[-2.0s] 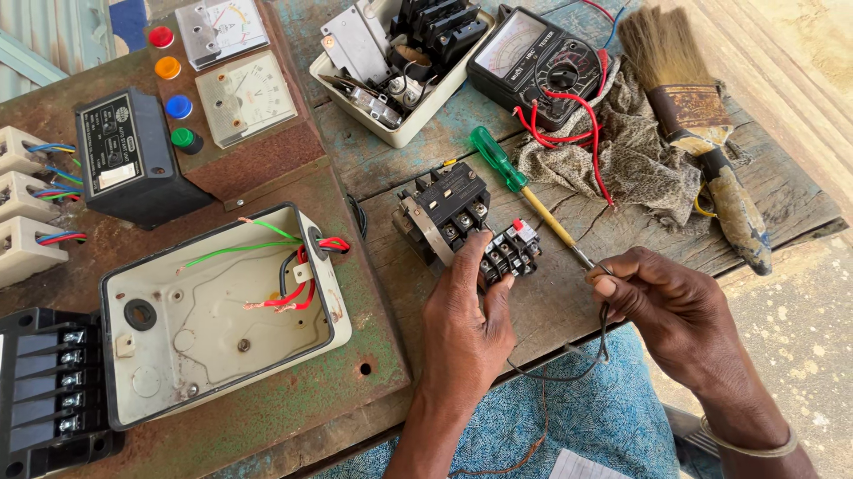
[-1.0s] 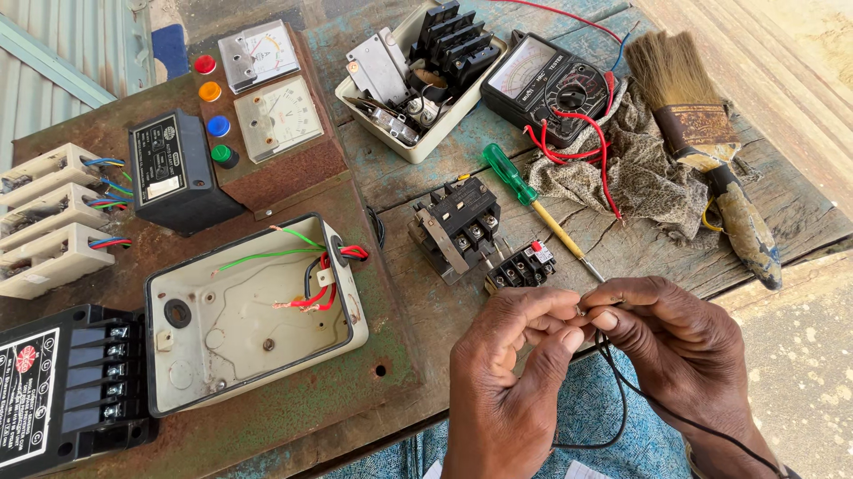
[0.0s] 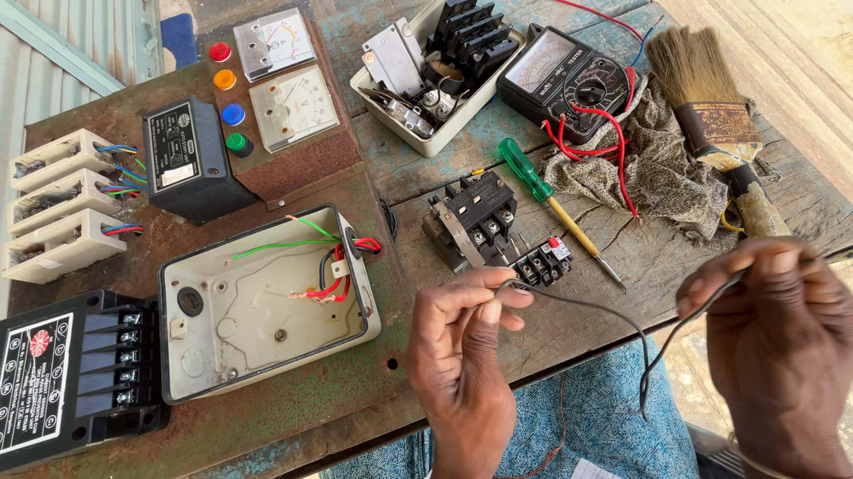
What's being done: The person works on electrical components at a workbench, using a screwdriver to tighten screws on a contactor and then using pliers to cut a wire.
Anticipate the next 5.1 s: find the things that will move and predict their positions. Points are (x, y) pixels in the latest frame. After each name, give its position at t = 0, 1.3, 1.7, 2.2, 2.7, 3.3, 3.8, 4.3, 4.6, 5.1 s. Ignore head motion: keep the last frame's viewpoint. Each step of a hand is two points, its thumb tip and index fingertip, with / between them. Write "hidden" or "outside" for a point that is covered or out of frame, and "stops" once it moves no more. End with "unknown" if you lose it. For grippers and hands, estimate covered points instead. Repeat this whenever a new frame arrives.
worn paintbrush: (717, 136) (717, 136) (717, 136) (717, 136) (717, 136) (717, 136) (717, 136) (691, 139) (723, 140) (642, 204)
speckled grey rag: (653, 173) (653, 173) (653, 173) (653, 173) (653, 173) (653, 173) (653, 173) (639, 183) (665, 174) (597, 202)
short black wire: (673, 333) (524, 356) (511, 277) (549, 302) (555, 308) (550, 292) (570, 295) (591, 303) (588, 302) (589, 294)
short black wire: (600, 307) (451, 287) stops
left hand: (492, 301)/(491, 298) (492, 296)/(472, 237) (489, 294)/(494, 274) (542, 319)/(557, 320) (551, 328)/(553, 333) (547, 311)/(548, 319) (565, 315)/(565, 321) (584, 321)/(581, 327) (584, 316)/(582, 324) (581, 308)/(577, 307)
right hand: (770, 258)/(723, 284) (512, 270)/(500, 257) (538, 281)/(527, 262) (599, 269)/(580, 259) (578, 282)/(558, 282) (638, 194)/(673, 148) (615, 237)/(617, 238) (661, 196)/(700, 122) (684, 203)/(708, 144) (617, 239)/(615, 182)

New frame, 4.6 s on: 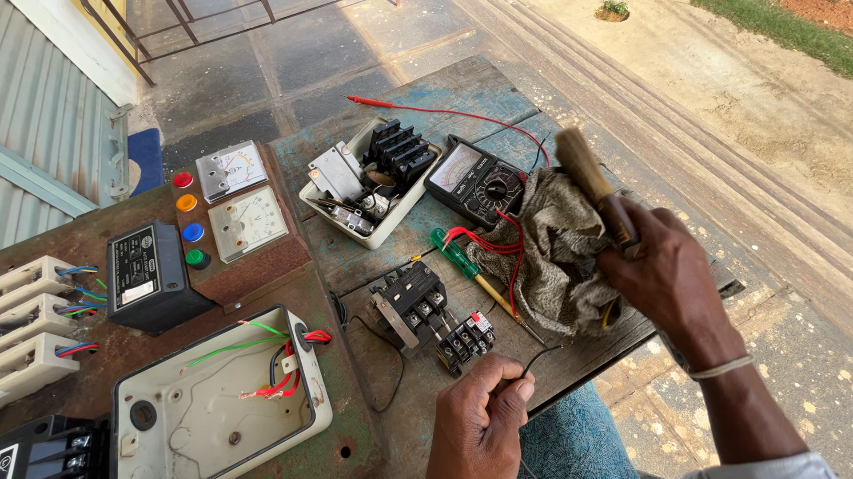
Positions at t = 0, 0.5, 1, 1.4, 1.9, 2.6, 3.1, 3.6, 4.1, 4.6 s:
pink-handled pliers: hidden hidden hidden hidden (478, 159) (483, 154) (505, 77) (578, 333) (546, 363) (534, 378)
worn paintbrush: (613, 216) (553, 274) (608, 240) (576, 199) (625, 245) stops
speckled grey rag: (560, 253) (502, 283) (549, 272) (534, 270) stops
black analog multimeter: (477, 182) (477, 182) (477, 182) (477, 182) (454, 206) (463, 205) stops
short black wire: (530, 362) (532, 354) (546, 355) (547, 354) (534, 355) (508, 333) (488, 328) (464, 331) (432, 330) (427, 346)
left hand: (528, 376)/(528, 384) (525, 368)/(524, 367) (539, 369)/(538, 367) (538, 365)/(539, 363) (524, 369)/(525, 369) (503, 345)/(511, 344) (476, 342)/(482, 327) (455, 344)/(452, 326) (419, 339)/(424, 326) (419, 350)/(434, 341)
right hand: (606, 263)/(618, 211) (553, 300)/(544, 250) (606, 280)/(609, 225) (545, 197)/(548, 176) (476, 204)/(503, 207) (479, 176)/(508, 168) (491, 80)/(502, 62) (580, 275)/(554, 273) (560, 404)/(516, 379) (528, 426)/(526, 349)

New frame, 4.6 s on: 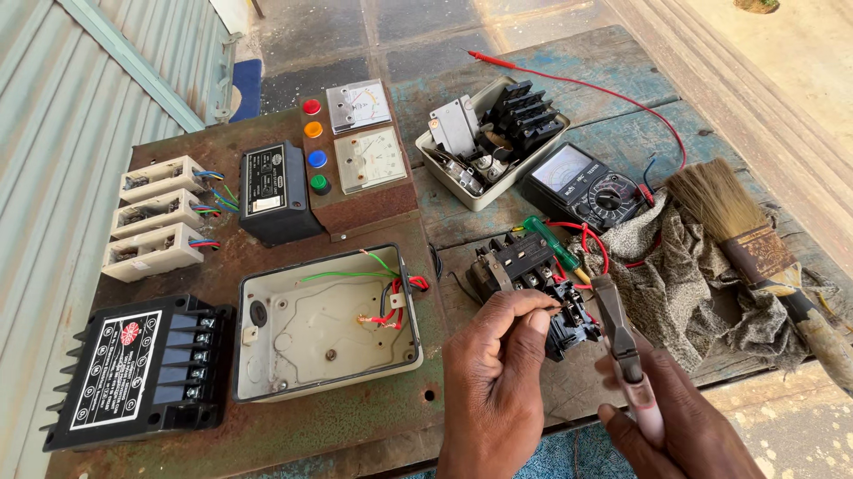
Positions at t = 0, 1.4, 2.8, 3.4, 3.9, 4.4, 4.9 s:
pink-handled pliers: (629, 366) (654, 379) (648, 385) (625, 404) (637, 404) (652, 398) (630, 411)
short black wire: (549, 309) (602, 351) hidden hidden hidden (611, 390) (614, 396)
left hand: (543, 310)/(554, 305) (612, 350)/(617, 366) (618, 361)/(632, 356) (600, 369)/(597, 345) (605, 369)/(612, 365) (616, 377)/(621, 370) (606, 392)/(605, 350)
right hand: (607, 409)/(619, 337) (636, 392)/(657, 356) (631, 398)/(663, 355) (596, 460)/(595, 406) (623, 418)/(638, 372) (651, 399)/(667, 341) (598, 475)/(599, 409)

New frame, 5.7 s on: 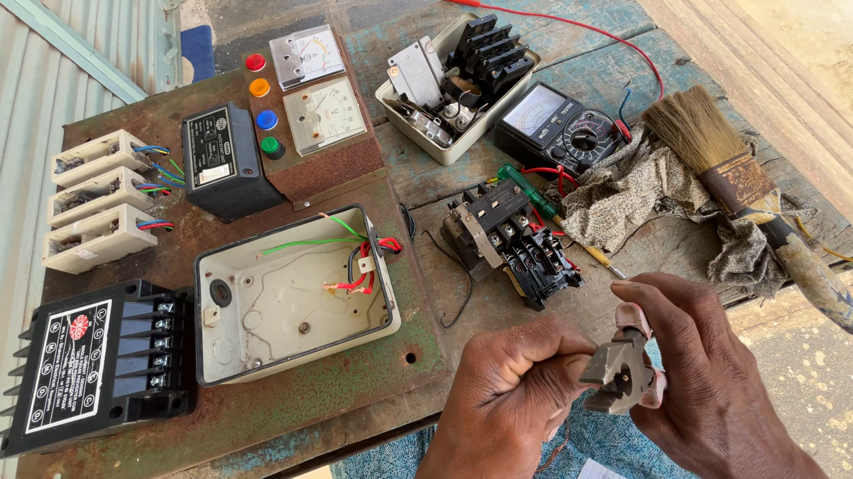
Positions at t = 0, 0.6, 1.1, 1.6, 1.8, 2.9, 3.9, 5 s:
pink-handled pliers: (632, 367) (606, 364) (626, 363) (644, 370) (619, 365) hidden (668, 299) (703, 259)
short black wire: (592, 362) hidden hidden (531, 328) (512, 327) (568, 382) (393, 259) (531, 327)
left hand: (592, 365)/(602, 375) (572, 351)/(568, 315) (604, 368)/(601, 315) (482, 341)/(529, 307) (456, 323)/(510, 315) (567, 450)/(582, 463) (411, 293)/(451, 297) (562, 388)/(541, 360)
right hand: (624, 390)/(627, 288) (572, 413)/(564, 356) (638, 349)/(588, 298) (643, 357)/(604, 311) (627, 349)/(598, 323) (631, 466)/(598, 464) (681, 326)/(606, 310) (600, 336)/(605, 310)

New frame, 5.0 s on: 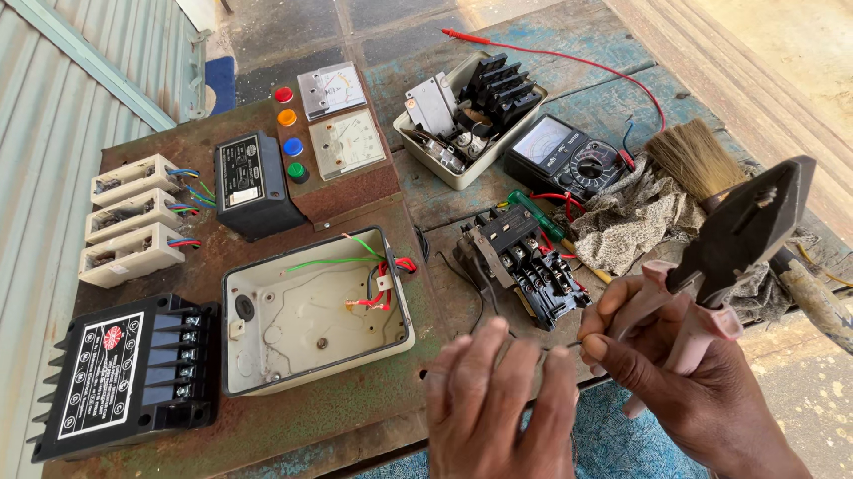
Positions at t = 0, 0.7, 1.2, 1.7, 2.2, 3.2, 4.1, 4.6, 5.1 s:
pink-handled pliers: (706, 279) (711, 282) (722, 285) (634, 335) (584, 369) (693, 283) (653, 262) stops
short black wire: (540, 342) (572, 343) (573, 341) (550, 326) (533, 306) (543, 317) hidden hidden (580, 341)
left hand: (569, 399)/(549, 371) (565, 364)/(567, 342) (569, 351)/(566, 337) (543, 340)/(542, 324) (529, 322)/(527, 300) (535, 323)/(543, 313) (571, 334)/(577, 326) (565, 372)/(576, 333) (549, 365)/(568, 332)
right hand: (607, 353)/(612, 327) (595, 343)/(602, 295) (596, 347)/(611, 307) (598, 379)/(595, 355) (579, 394)/(568, 355) (667, 323)/(671, 314) (612, 364)/(610, 306) (593, 367)/(591, 353) (580, 354)/(598, 332)

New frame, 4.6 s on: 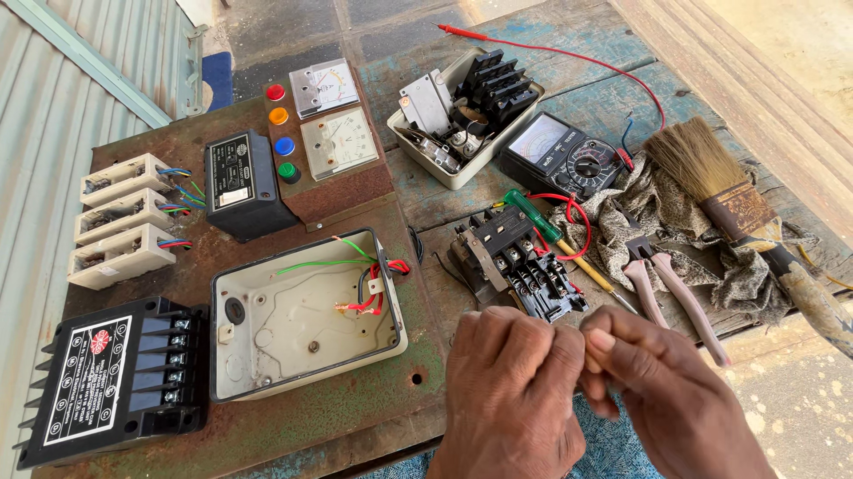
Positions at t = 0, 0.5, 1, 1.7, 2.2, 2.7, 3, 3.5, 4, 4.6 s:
pink-handled pliers: (650, 270) (650, 270) (650, 270) (650, 270) (650, 270) (650, 270) (650, 270) (653, 261) (710, 274) (616, 339)
short black wire: hidden (578, 346) (588, 353) (581, 353) (583, 356) (577, 350) (591, 353) (556, 316) (544, 310) (516, 315)
left hand: (563, 378)/(574, 338) (546, 371)/(566, 338) (552, 373)/(578, 341) (549, 380)/(574, 343) (552, 367)/(575, 344) (549, 362)/(570, 343) (563, 368)/(582, 350) (547, 317)/(553, 310) (534, 310)/(540, 307) (497, 322)/(503, 304)
right hand: (592, 371)/(590, 357) (579, 359)/(597, 337) (623, 363)/(608, 350) (639, 337)/(588, 382) (607, 354)/(585, 367) (587, 363)/(598, 341) (622, 349)/(595, 374) (638, 316)/(697, 293) (699, 340)/(670, 278) (648, 378)/(633, 290)

